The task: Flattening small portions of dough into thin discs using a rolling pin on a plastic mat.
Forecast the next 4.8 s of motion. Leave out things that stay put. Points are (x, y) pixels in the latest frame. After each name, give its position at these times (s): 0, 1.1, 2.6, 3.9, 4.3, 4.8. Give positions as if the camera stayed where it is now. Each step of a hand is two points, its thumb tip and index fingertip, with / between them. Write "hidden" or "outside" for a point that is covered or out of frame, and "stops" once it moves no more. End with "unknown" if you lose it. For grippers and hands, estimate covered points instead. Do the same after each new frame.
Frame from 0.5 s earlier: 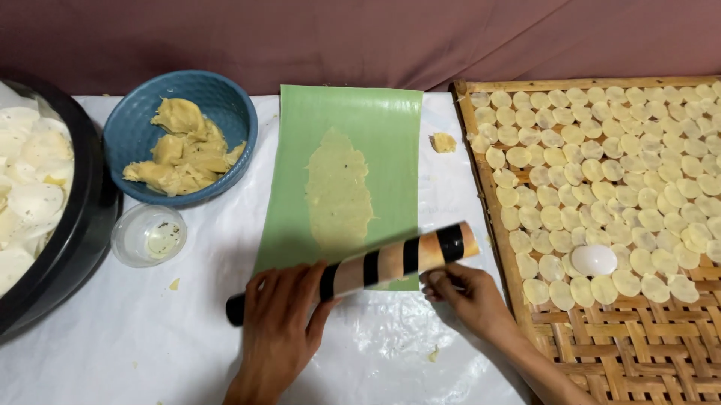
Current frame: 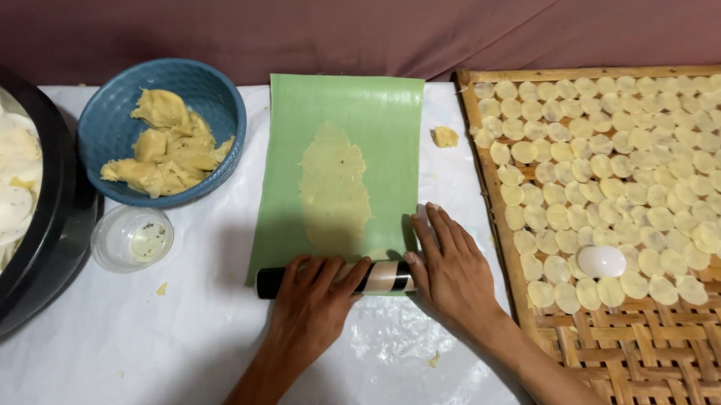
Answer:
black and tan striped rolling pin: (370, 278) (376, 277) (388, 274) (379, 268) (382, 291) (387, 322)
left hand: (359, 291)/(366, 259) (378, 279)/(362, 235) (387, 283)/(370, 237) (385, 283)/(363, 260) (374, 272)/(360, 230) (378, 342)/(371, 298)
right hand: (407, 256)/(416, 214) (407, 256)/(428, 210) (424, 258)/(433, 214) (406, 232)/(417, 191) (413, 280)/(420, 231) (425, 346)/(423, 303)

